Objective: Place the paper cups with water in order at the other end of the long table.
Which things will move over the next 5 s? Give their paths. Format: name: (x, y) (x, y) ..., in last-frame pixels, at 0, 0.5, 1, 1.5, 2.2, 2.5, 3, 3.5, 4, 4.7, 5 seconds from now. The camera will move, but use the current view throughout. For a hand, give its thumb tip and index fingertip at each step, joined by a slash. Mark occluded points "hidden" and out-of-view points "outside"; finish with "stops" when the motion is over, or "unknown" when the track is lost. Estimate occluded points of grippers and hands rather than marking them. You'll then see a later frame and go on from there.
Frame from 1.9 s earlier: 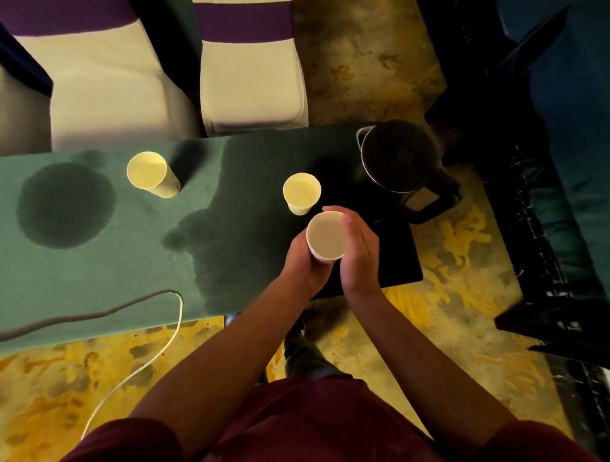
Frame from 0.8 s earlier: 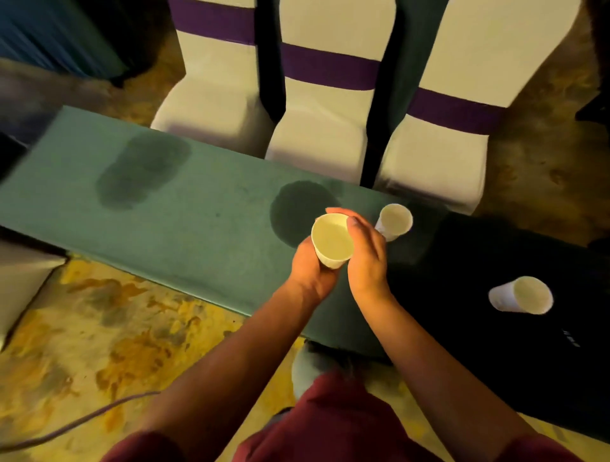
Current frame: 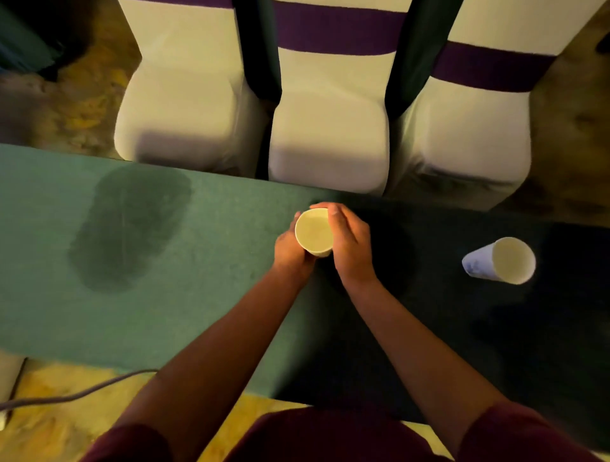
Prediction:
left hand: (305, 224)/(314, 227) (279, 194)/(307, 205) (235, 204)/(266, 201) (290, 290)/(321, 281) (605, 340)/outside outside outside outside outside outside outside
right hand: (334, 209)/(315, 212) (333, 204)/(313, 206) (358, 201)/(339, 198) (567, 283)/(537, 269) outside outside outside outside outside outside outside

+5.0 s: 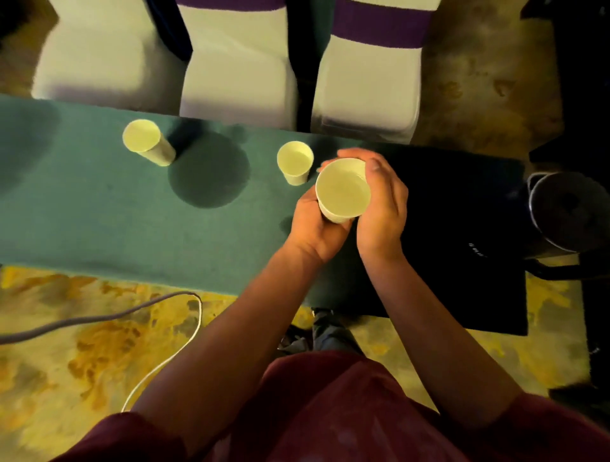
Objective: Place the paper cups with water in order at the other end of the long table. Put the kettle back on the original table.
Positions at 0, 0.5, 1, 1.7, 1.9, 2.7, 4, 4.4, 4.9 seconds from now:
white paper cup with water: (343, 191) (171, 204) (52, 161) outside outside outside outside outside hidden
left hand: (335, 177)/(350, 174) (174, 193)/(188, 183) (55, 151)/(75, 150) outside/(9, 117) outside outside outside outside outside
right hand: (368, 168)/(342, 163) (166, 175)/(148, 167) (44, 133)/(29, 131) outside outside outside outside outside outside

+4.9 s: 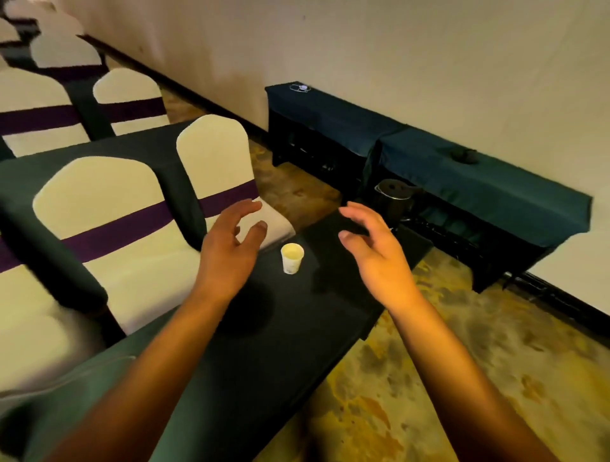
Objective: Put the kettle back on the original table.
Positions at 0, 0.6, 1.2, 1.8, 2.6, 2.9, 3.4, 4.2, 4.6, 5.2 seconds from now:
black electric kettle: (391, 202) (391, 202) (391, 202) (391, 202) (388, 201) (386, 199) (409, 164) (489, 137) (537, 146) (543, 146)
left hand: (260, 219)/(261, 200) (409, 188)/(412, 179) (383, 166)/(386, 163) (374, 174)/(373, 174) (376, 182)/(380, 181) (375, 180)/(379, 180) (394, 142)/(399, 141) (479, 97)/(488, 100) (526, 107)/(537, 108) (542, 109)/(549, 113)
right hand: (341, 231)/(337, 207) (488, 219)/(479, 202) (462, 177)/(461, 169) (435, 178)/(429, 178) (410, 203)/(412, 204) (409, 202)/(407, 204) (433, 169)/(438, 162) (529, 123)/(527, 141) (584, 130)/(586, 146) (594, 132)/(589, 145)

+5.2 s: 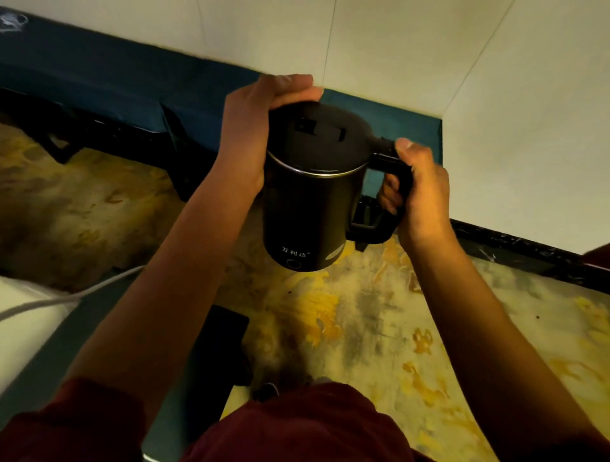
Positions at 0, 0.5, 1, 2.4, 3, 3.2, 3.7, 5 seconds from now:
black electric kettle: (313, 186) (342, 132) (348, 79) (278, 12) (284, 34) (284, 44) (293, 58) (291, 70)
left hand: (284, 85)/(307, 89) (317, 53)/(335, 54) (335, 4)/(352, 7) outside (276, 6)/(285, 11) (275, 20)/(285, 21) (283, 38)/(293, 40) (281, 51)/(287, 51)
right hand: (398, 144)/(397, 175) (410, 92)/(407, 122) (406, 51)/(407, 76) outside/(308, 17) (315, 23)/(313, 34) (315, 37)/(311, 43) (322, 53)/(318, 54) (317, 60)/(314, 68)

